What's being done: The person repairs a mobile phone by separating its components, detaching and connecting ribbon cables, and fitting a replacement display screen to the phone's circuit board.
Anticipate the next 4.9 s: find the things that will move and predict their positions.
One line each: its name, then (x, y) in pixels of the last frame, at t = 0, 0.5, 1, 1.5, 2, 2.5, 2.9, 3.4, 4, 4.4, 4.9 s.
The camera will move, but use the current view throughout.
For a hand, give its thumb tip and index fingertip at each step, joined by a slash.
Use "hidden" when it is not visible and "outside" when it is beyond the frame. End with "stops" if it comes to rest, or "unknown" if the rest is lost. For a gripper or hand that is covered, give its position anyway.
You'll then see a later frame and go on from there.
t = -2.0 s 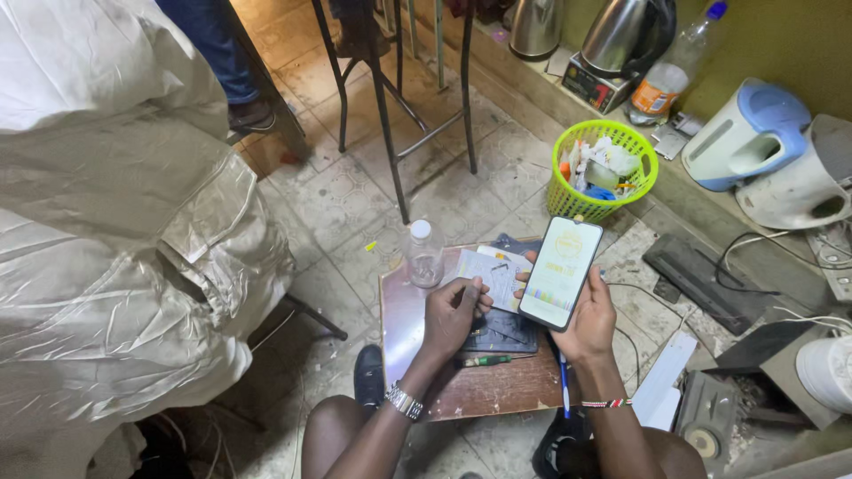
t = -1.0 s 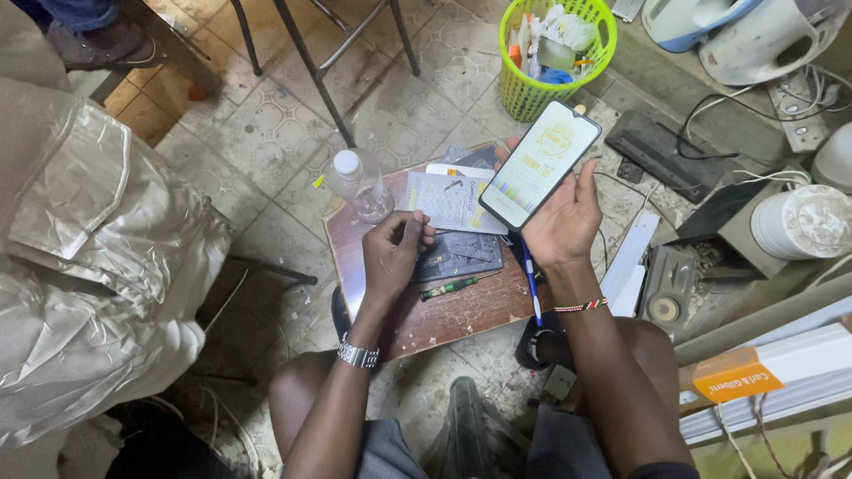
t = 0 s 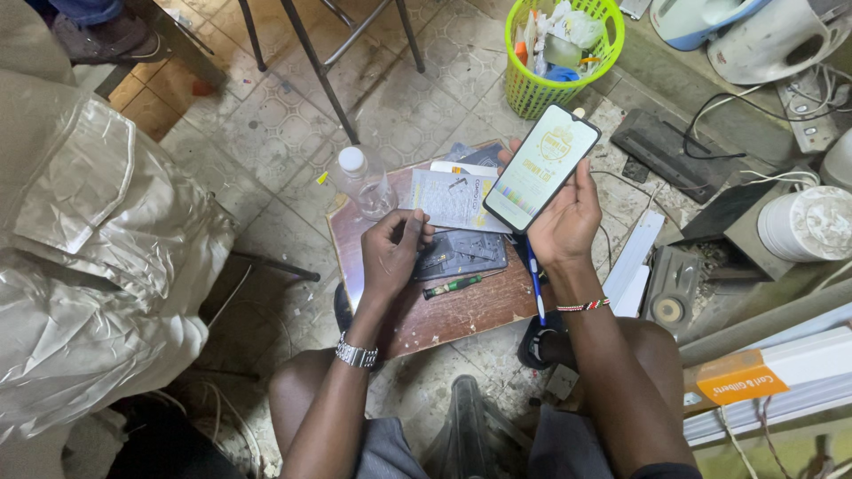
smartphone with open back: (542, 168) (543, 174) (537, 180) (504, 196) (479, 212) (448, 210) (442, 220) (442, 226) (447, 232) stops
phone battery: hidden hidden hidden hidden hidden hidden (447, 235) (443, 242) (441, 252) (441, 257) (444, 260)
left hand: (419, 215)/(428, 223) (422, 214)/(428, 225) (424, 217)/(430, 227) (431, 218)/(435, 226) (489, 254)/(456, 180) (467, 228)/(440, 175) (430, 202)/(449, 188) (433, 206)/(454, 198) (449, 221)/(462, 220) (451, 222)/(466, 226) (458, 235)/(466, 222)
right hand: (589, 160)/(543, 133) (592, 163)/(554, 133) (580, 167)/(543, 140) (541, 178)/(503, 160) (505, 183)/(477, 175) (475, 200)/(454, 189) (467, 208)/(463, 184) (469, 210)/(472, 199) (465, 225)/(466, 215) (464, 229)/(465, 219) (470, 235)/(476, 228)

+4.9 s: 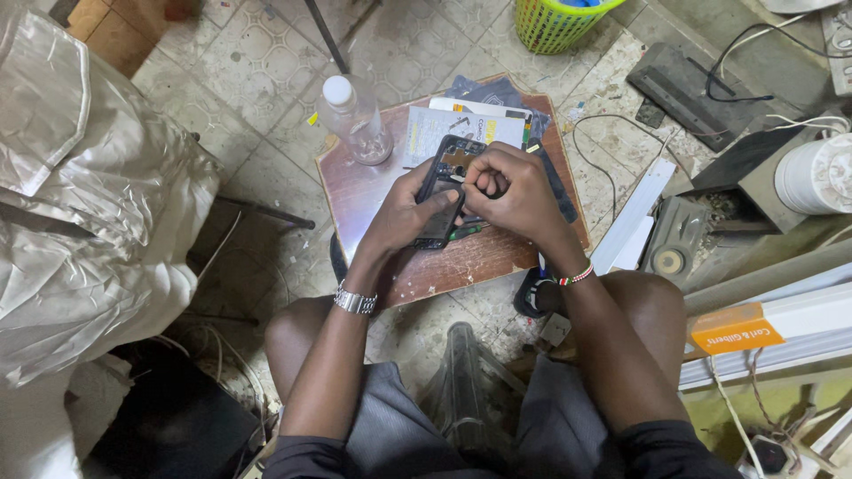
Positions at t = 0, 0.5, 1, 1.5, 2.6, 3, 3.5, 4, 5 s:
smartphone with open back: (446, 190) (434, 183) (438, 181) (434, 181) (443, 187) (448, 191) (434, 202) (321, 207) (329, 196)
phone battery: (438, 216) (428, 205) (434, 202) (430, 201) (435, 214) (441, 226) (465, 205) (471, 163) (336, 216)
left hand: (454, 189)/(463, 174) (447, 178)/(449, 160) (439, 162)/(457, 161) (427, 157)/(451, 158) (411, 156)/(452, 164) (416, 154)/(458, 153) (407, 163)/(446, 163) (271, 174)/(357, 184) (291, 177)/(345, 163)
right hand: (468, 189)/(474, 181) (470, 196)/(474, 189) (468, 169)/(468, 159) (458, 174)/(463, 163) (451, 208)/(464, 170) (464, 211)/(467, 189) (491, 189)/(491, 157) (492, 147)/(481, 128) (405, 228)/(405, 230)

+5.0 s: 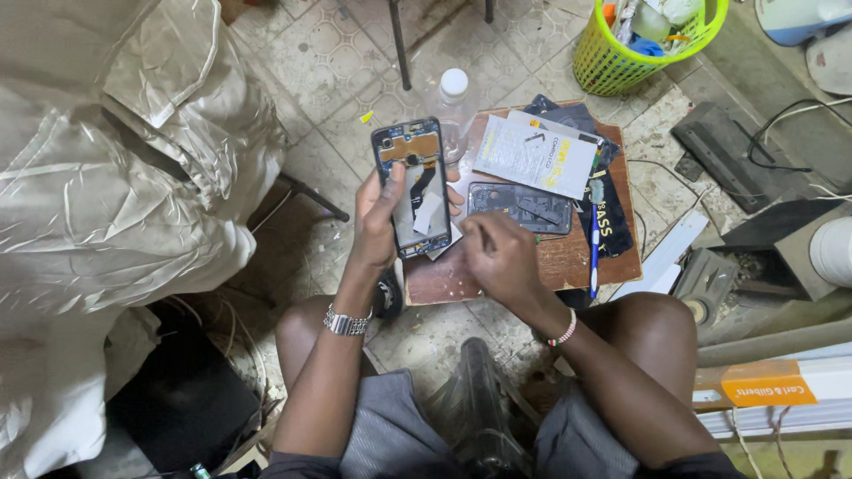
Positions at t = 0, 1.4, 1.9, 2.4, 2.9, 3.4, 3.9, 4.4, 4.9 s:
smartphone with open back: (413, 188) (453, 187) (477, 202) (490, 203) (479, 202) (482, 207) (491, 211) (492, 207) (492, 203)
left hand: (386, 163)/(431, 160) (414, 183)/(451, 183) (447, 191)/(449, 218) (470, 201)/(502, 201) (460, 190)/(451, 223) (456, 172)/(502, 202) (491, 255)/(510, 189) (485, 246)/(494, 175) (483, 242)/(489, 167)
right hand: (461, 233)/(458, 235) (466, 235)/(465, 223) (509, 196)/(522, 181) (511, 195)/(522, 192) (505, 214)/(523, 213) (516, 199)/(530, 195) (522, 188)/(529, 178) (526, 186)/(531, 172) (513, 204)/(519, 194)

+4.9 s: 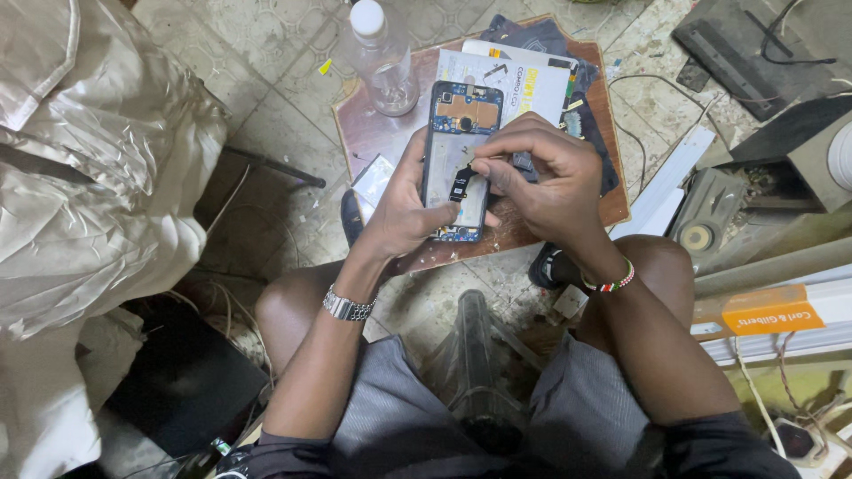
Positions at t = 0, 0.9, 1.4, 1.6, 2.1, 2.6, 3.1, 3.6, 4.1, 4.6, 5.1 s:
smartphone with open back: (461, 161) (474, 159) (473, 158) (468, 150) (467, 151) (471, 152) (472, 154) (475, 155) (477, 160) (483, 159) (467, 153)
left hand: (454, 207)/(453, 119) (470, 194)/(470, 126) (449, 185)/(475, 125) (447, 155)/(460, 113) (449, 157)/(461, 118) (476, 182)/(465, 120) (480, 196)/(467, 120) (480, 192)/(474, 122) (458, 173)/(476, 124) (487, 188)/(476, 125) (475, 173)/(456, 112)
right hand: (479, 163)/(484, 150) (498, 141)/(504, 117) (493, 157)/(501, 122) (481, 174)/(482, 153) (486, 162)/(491, 148) (492, 149)/(499, 141) (496, 151)/(501, 139) (509, 144)/(511, 133) (507, 144)/(508, 134) (508, 152)/(509, 137) (496, 134)/(494, 122)

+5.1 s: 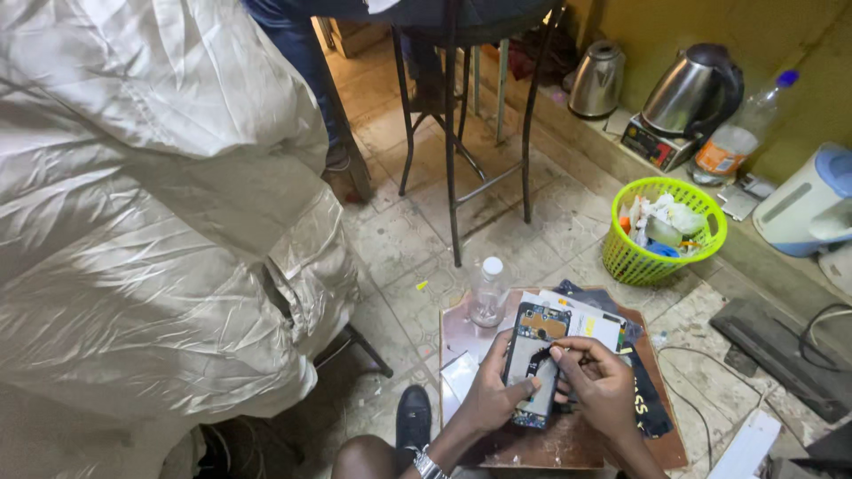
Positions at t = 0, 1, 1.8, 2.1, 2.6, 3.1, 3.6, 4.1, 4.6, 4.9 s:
smartphone with open back: (535, 363) (549, 352) (550, 348) (547, 345) (548, 342) (550, 343) stops
left hand: (541, 379)/(529, 332) (549, 378)/(545, 321) (552, 376)/(545, 317) (540, 374)/(541, 317) (533, 380)/(545, 317) (554, 382)/(545, 318) (551, 380)/(544, 319) (552, 365)/(544, 317) (551, 360)/(543, 318) (550, 359)/(546, 318)
right hand: (557, 355)/(556, 346) (576, 348)/(577, 346) (566, 349)/(573, 348) (562, 346)/(571, 345) (566, 341)/(574, 335) (572, 336)/(578, 333) (574, 336)/(579, 332) (578, 330)/(577, 333) (575, 335)/(579, 341) (577, 336)/(581, 341)

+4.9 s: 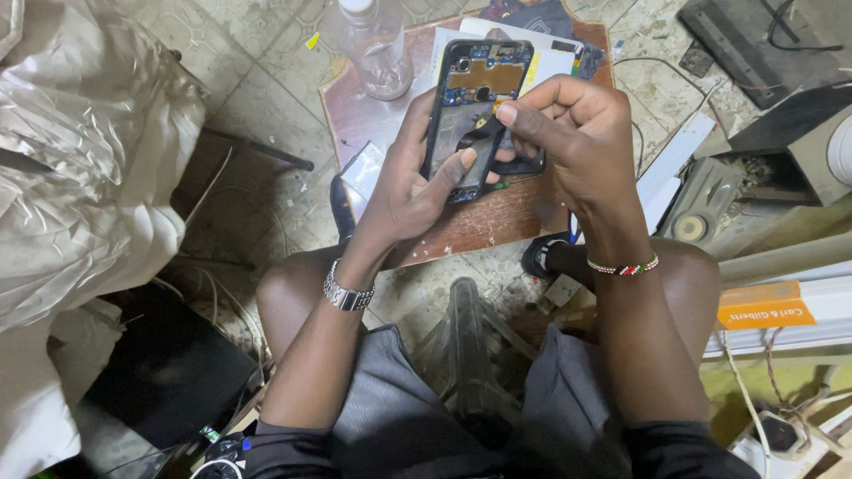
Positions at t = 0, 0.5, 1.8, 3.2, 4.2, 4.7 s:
smartphone with open back: (475, 120) (472, 118) (465, 103) (469, 89) stops
left hand: (470, 153)/(463, 89) (472, 145)/(459, 83) (427, 94)/(437, 43) (449, 97)/(448, 50) (454, 105)/(444, 55) (462, 110)/(452, 60)
right hand: (508, 111)/(514, 117) (514, 110)/(514, 108) (468, 152)/(509, 46) (457, 165)/(507, 68) stops

